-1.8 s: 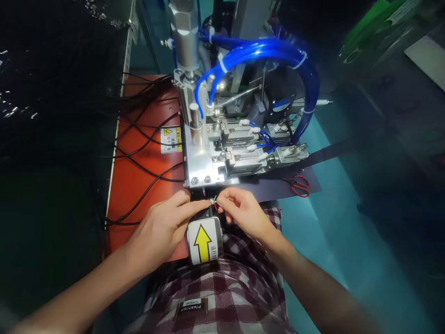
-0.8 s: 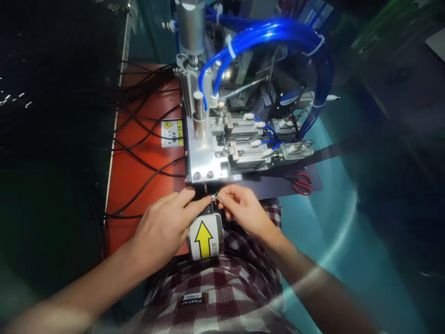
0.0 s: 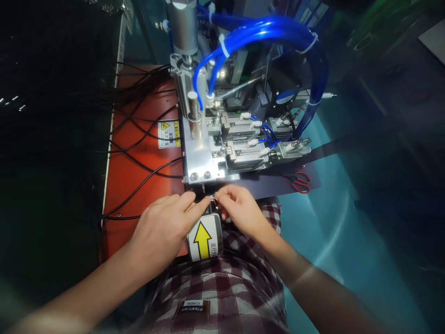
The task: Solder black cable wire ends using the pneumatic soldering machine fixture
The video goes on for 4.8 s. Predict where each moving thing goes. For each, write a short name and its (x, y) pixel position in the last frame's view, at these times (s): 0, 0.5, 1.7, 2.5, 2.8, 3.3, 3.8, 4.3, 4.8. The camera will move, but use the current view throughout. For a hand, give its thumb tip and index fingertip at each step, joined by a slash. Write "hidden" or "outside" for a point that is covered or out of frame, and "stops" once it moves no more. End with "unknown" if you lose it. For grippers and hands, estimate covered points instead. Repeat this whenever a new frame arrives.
left hand: (189, 214)/(207, 199) (186, 208)/(208, 200) (187, 207)/(206, 202) (187, 207)/(206, 202) (187, 208)/(205, 202) (189, 206)/(201, 205) (183, 219)/(199, 205) (197, 214)/(208, 204) (196, 211)/(209, 200)

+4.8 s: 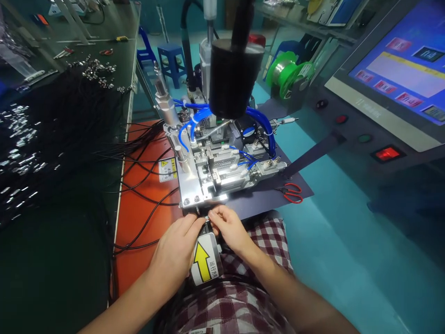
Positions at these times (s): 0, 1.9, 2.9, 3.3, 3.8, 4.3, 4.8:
black cable with stripped wire ends: (132, 248) (154, 199) stops
black cable with stripped wire ends: hidden (106, 293) (97, 316) (113, 288) (120, 281) (122, 280) (124, 280)
left hand: (195, 232)/(205, 221) (89, 277)/(109, 278) (190, 286)/(202, 273) (212, 257)/(215, 265) (210, 241)/(216, 257) (211, 244)/(217, 241) (207, 233)/(205, 243)
right hand: (207, 211)/(212, 221) (232, 223)/(235, 237) (205, 277)/(210, 270) (220, 247)/(222, 246) (223, 234)/(222, 237) (212, 242)/(216, 246) (206, 242)/(210, 253)

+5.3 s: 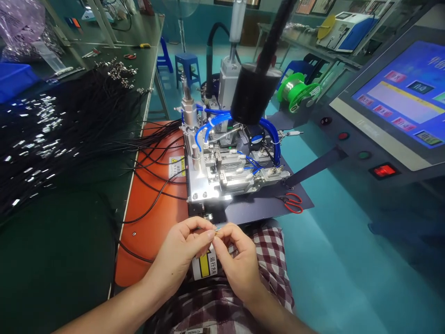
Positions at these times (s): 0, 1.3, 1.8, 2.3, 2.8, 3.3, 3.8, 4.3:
black cable with stripped wire ends: (136, 257) (136, 258) (136, 255) (135, 251) (138, 248) (139, 247) stops
left hand: (215, 231)/(214, 235) (216, 228)/(213, 237) (216, 229)/(214, 232) (199, 222)/(208, 222) (198, 226)/(210, 218) (198, 226)/(210, 218) (199, 224)/(208, 219) (199, 223)/(208, 221)
right hand: (215, 237)/(215, 246) (218, 229)/(217, 231) (218, 228)/(220, 237) (216, 213)/(220, 220) (216, 213)/(218, 219) (216, 213)/(218, 219) (214, 212)/(218, 221) (217, 212)/(221, 222)

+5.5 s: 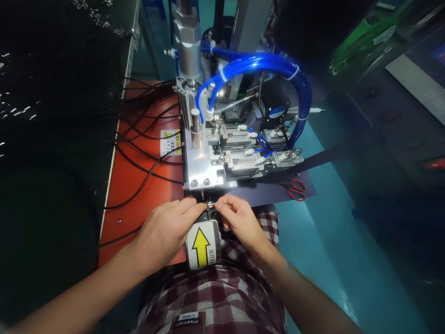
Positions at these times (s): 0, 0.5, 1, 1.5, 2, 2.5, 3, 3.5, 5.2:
black cable with stripped wire ends: (118, 239) (118, 240) (117, 242) (119, 244) (116, 244) (117, 244) (117, 244) (118, 245) (137, 196)
left hand: (197, 212)/(206, 210) (193, 211)/(205, 211) (194, 213)/(205, 209) (187, 224)/(204, 213) (164, 229)/(187, 221) (170, 227)/(187, 220) (190, 223)/(205, 217) (196, 216)/(207, 210) unknown
right hand: (218, 201)/(220, 209) (214, 200)/(214, 207) (216, 196)/(216, 206) (212, 198)/(215, 208) (212, 198)/(215, 206) (212, 198)/(216, 206) (216, 195)/(215, 207) (212, 198)/(216, 208) (247, 209)/(244, 220)

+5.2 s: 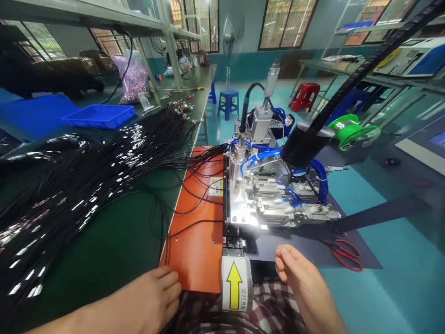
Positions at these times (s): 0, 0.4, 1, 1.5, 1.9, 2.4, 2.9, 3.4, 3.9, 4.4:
black cable with stripped wire ends: (168, 254) (168, 241) (183, 251) (191, 246) (192, 247) (194, 246) (195, 244) (195, 242) (195, 244) (197, 240)
right hand: (280, 247)/(277, 261) (277, 252)/(276, 268) (244, 277)/(243, 268) (274, 254)/(267, 259) (257, 263)/(260, 274) (260, 268)/(257, 274) (272, 258)/(263, 262) (264, 264)/(262, 272) (265, 266)/(263, 267) (264, 272)/(260, 277)

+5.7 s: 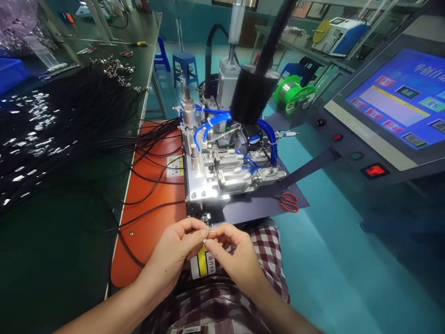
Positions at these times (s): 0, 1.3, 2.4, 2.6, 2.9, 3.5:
black cable with stripped wire ends: (131, 253) (136, 249) stops
left hand: (209, 230)/(207, 238) (214, 231)/(214, 233) (215, 233)/(215, 234) (215, 234)/(215, 236) stops
right hand: (209, 241)/(208, 242) (221, 231)/(221, 238) (222, 242)/(218, 244) stops

